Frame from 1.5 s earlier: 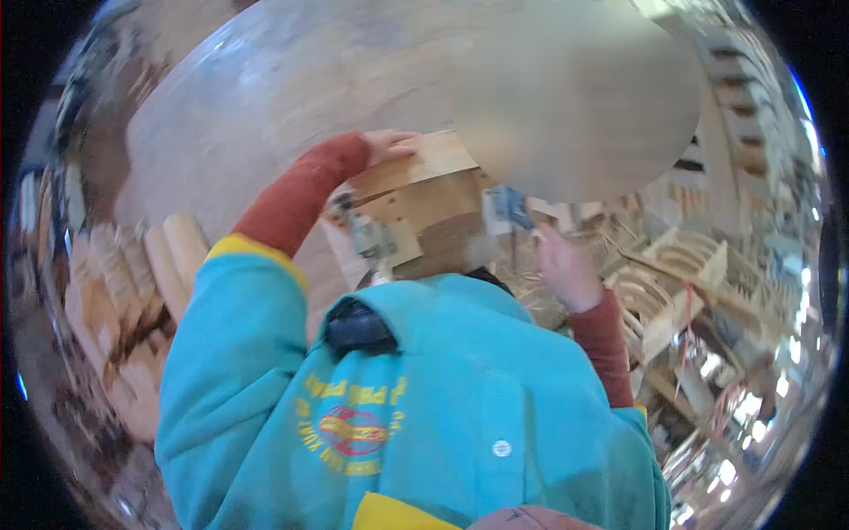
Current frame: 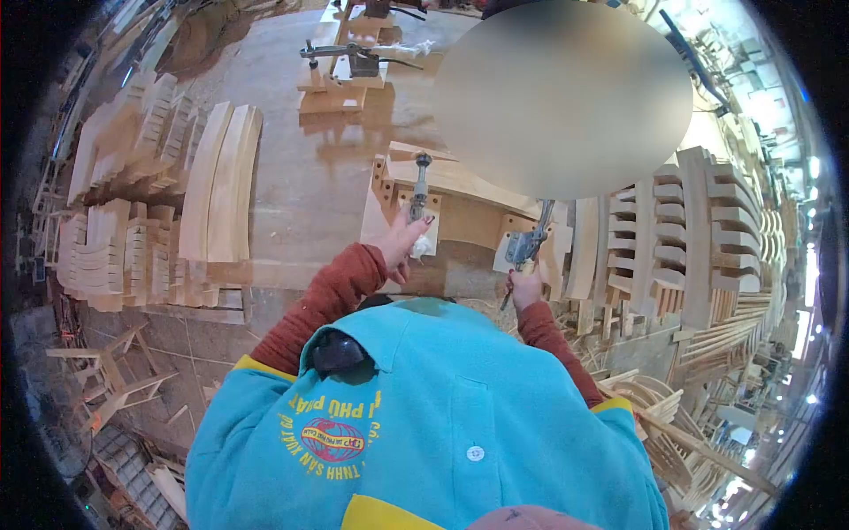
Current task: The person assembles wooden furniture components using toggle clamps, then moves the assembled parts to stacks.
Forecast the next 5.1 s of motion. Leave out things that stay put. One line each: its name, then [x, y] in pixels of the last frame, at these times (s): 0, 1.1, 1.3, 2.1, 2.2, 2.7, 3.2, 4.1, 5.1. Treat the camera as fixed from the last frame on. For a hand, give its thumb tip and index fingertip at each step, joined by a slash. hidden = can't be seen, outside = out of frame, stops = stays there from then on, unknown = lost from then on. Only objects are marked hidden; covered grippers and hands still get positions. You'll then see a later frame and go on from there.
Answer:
wooden jig with arched base and two toggle clamps: [471, 219] [456, 217] [460, 223] [451, 229] [452, 232] [450, 221] [449, 191] [529, 68] [529, 68]
curved pale wooden slat: [471, 180] [459, 187] [463, 191] [457, 191] [459, 192] [455, 186] [438, 150] [536, 71] [536, 71]
wooden jig with black- and white-handled toggle clamps: [348, 56] [348, 56] [348, 56] [348, 56] [348, 56] [348, 56] [348, 56] [355, 41] [357, 162]
curved pale wooden slat: [322, 46] [322, 46] [322, 46] [322, 46] [322, 46] [322, 46] [322, 46] [328, 34] [322, 147]
left hand: [427, 225]/[405, 207] [416, 248]/[410, 238] [419, 241]/[407, 230] [426, 234]/[410, 230] [432, 231]/[414, 227] [421, 233]/[406, 230] [455, 222]/[444, 225] [398, 59]/[396, 37] [335, 231]/[313, 205]
right hand: [511, 272]/[531, 248] [512, 268]/[530, 249] [514, 272]/[531, 253] [514, 269]/[527, 249] [509, 271]/[521, 255] [512, 269]/[529, 247] [535, 201]/[542, 181] [543, 133]/[556, 117] [394, 133]/[400, 125]

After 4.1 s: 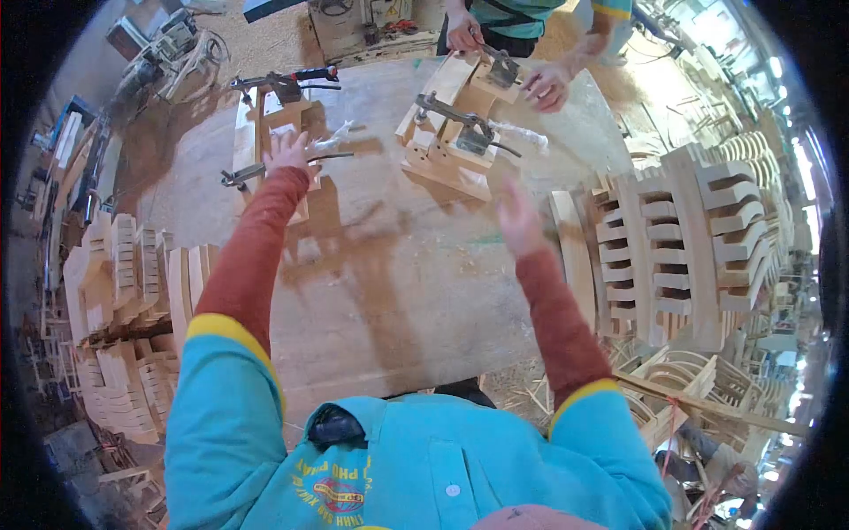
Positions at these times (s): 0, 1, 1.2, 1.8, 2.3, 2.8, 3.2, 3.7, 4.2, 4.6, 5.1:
wooden jig with black- and white-handled toggle clamps: [272, 148] [314, 313] [326, 311] [454, 319] [453, 314] [449, 297] [450, 289] [447, 289] [460, 286] [452, 284] [452, 284]
curved pale wooden slat: [247, 143] [278, 304] [290, 302] [452, 292] [451, 289] [442, 268] [437, 260] [428, 264] [435, 260] [443, 259] [327, 252]
left hand: [318, 163]/[308, 137] [315, 390]/[286, 375] [297, 364]/[273, 361] [410, 358]/[375, 330] [405, 354]/[383, 322] [358, 304]/[339, 290] [386, 300]/[358, 289] [385, 304]/[356, 291] [393, 304]/[360, 291] [396, 283]/[396, 247] [289, 327]/[280, 294]
right hand: [501, 203]/[510, 177] [338, 264]/[343, 247] [354, 271]/[356, 263] [526, 349]/[522, 334] [546, 355]/[541, 356] [423, 372]/[429, 362] [406, 357]/[404, 375] [407, 354]/[401, 372] [410, 367]/[400, 387] [455, 394]/[448, 376] [450, 389]/[437, 379]

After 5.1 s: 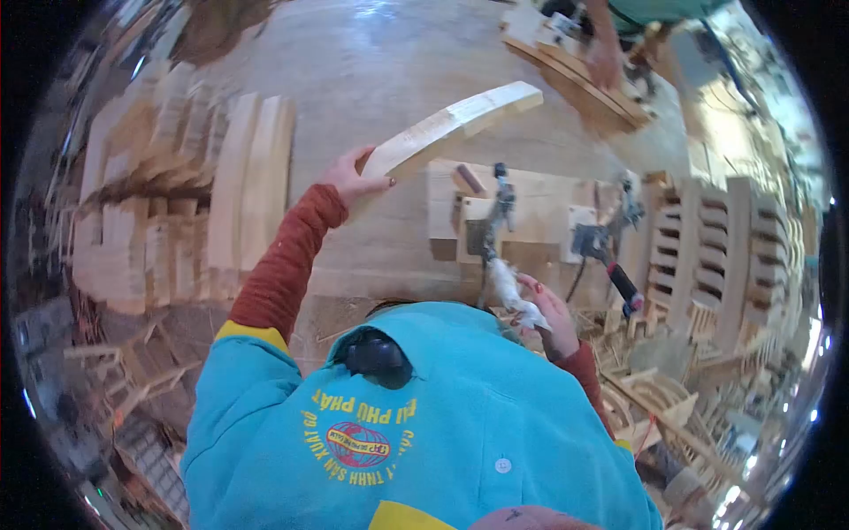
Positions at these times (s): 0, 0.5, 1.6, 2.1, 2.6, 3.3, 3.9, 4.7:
curved pale wooden slat: [444, 129] [298, 151] [287, 137] stops
curved tan wooden slat: [634, 238] [634, 238] [634, 238] [634, 237] [638, 239] [636, 193] [531, 99] [546, 180]
left hand: [389, 180]/[381, 151] [289, 218]/[254, 207] [268, 228]/[234, 214] [363, 236]/[340, 209] [375, 252]/[355, 229] [650, 248]/[640, 207] [526, 92]/[518, 77] [545, 165]/[543, 164]
right hand: [539, 290]/[521, 280] [519, 265]/[499, 262] [679, 276]/[682, 261] [618, 288]/[642, 281] [624, 289]/[651, 274] [643, 316]/[683, 282] [645, 277]/[649, 261] [644, 276]/[644, 264]

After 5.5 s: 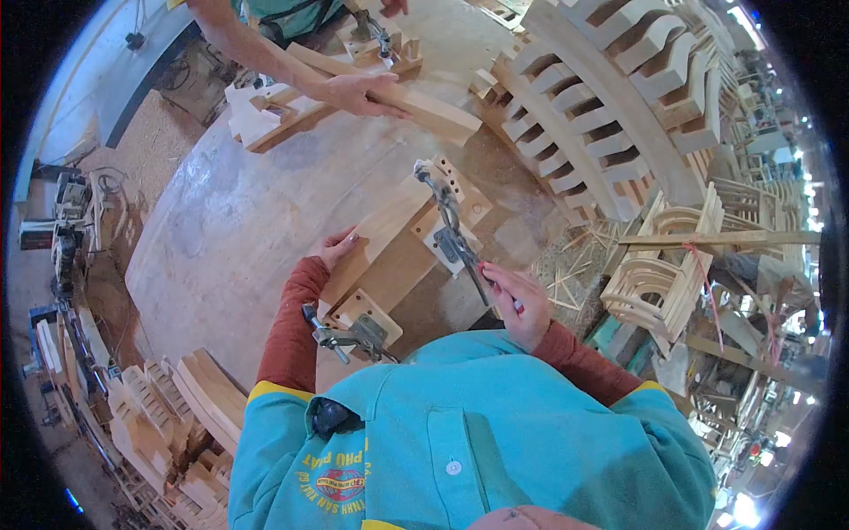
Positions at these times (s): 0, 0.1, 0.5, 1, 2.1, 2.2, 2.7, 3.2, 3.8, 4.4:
curved pale wooden slat: [389, 94] [389, 94] [389, 94] [389, 94] [389, 94] [389, 94] [389, 94] [389, 94] [389, 94] [534, 178]
left hand: [355, 237]/[357, 227] [354, 237]/[357, 229] [355, 235]/[358, 227] [356, 239]/[358, 229] [345, 359]/[345, 352] [374, 361]/[361, 346] [385, 351]/[363, 337] [388, 346]/[380, 343] [380, 340]/[363, 336] [375, 339]/[371, 339]
right hand: [500, 287]/[488, 271] [497, 298]/[489, 277] [492, 290]/[491, 273] [477, 289]/[485, 268] [462, 280]/[461, 247] [462, 278]/[461, 245] [461, 277]/[460, 242] [465, 284]/[465, 247] [462, 284]/[464, 242] [542, 237]/[552, 205]

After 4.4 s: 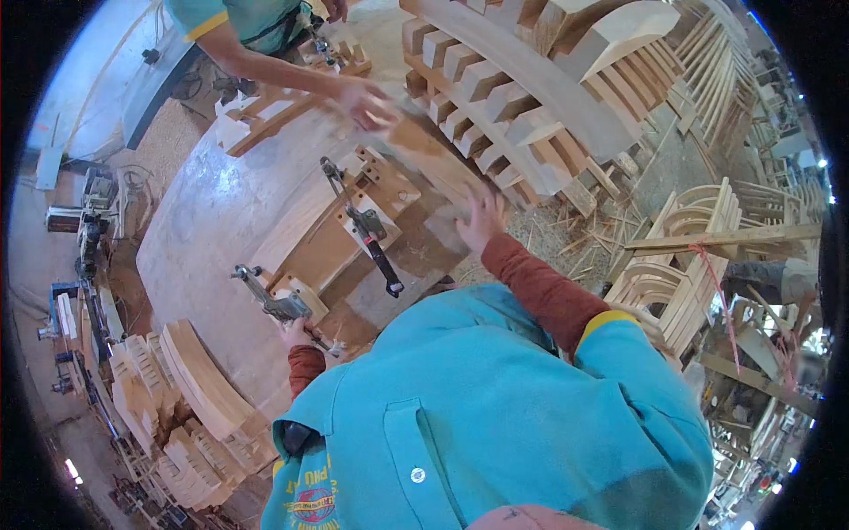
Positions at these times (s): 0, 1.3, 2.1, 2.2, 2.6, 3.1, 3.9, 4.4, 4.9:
curved pale wooden slat: [431, 155] [439, 173] [436, 168] [436, 170] [453, 196] [486, 304] [546, 388] [644, 362] [721, 278]
left hand: [299, 315]/[298, 316] [300, 317]/[295, 316] [300, 317]/[291, 313] [301, 317]/[292, 312] [302, 318]/[293, 312] [300, 317]/[291, 307] [293, 296]/[297, 295] [324, 314]/[276, 313] [599, 281]/[590, 264]
right hand: [461, 220]/[469, 184] [477, 187]/[441, 196] [473, 178]/[431, 193] [473, 178]/[431, 193] [510, 233]/[471, 232] [524, 342]/[503, 338] [556, 415]/[541, 399] [635, 354]/[621, 351] [698, 290]/[686, 288]

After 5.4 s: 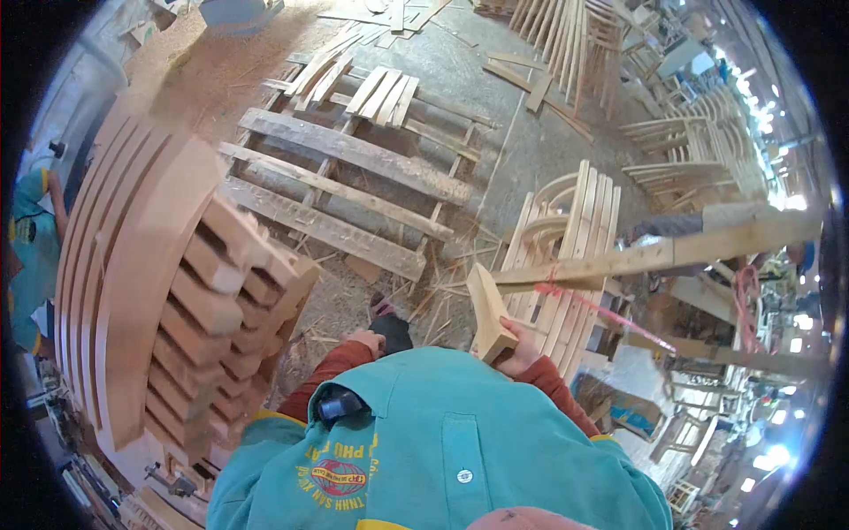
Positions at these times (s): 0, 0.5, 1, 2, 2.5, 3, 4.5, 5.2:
curved pale wooden slat: [488, 313] [476, 190] [490, 113] [440, 84] [432, 100] stops
curved wooden slat with visible grain: [381, 94] [381, 94] [381, 94] [381, 94] [381, 94] [381, 94] [408, 69] [408, 71]
left hand: [383, 356]/[379, 349] [393, 306]/[385, 306] [438, 163]/[434, 165] [422, 110]/[421, 111] [406, 90]/[403, 89] [384, 80]/[378, 79] [406, 79]/[397, 82] [417, 79]/[419, 84]
right hand: [506, 319]/[486, 325] [490, 180]/[475, 195] [498, 110]/[491, 121] [433, 99]/[443, 88] [424, 112]/[428, 103] [372, 112]/[376, 118] [413, 82]/[420, 78] [428, 86]/[431, 78]

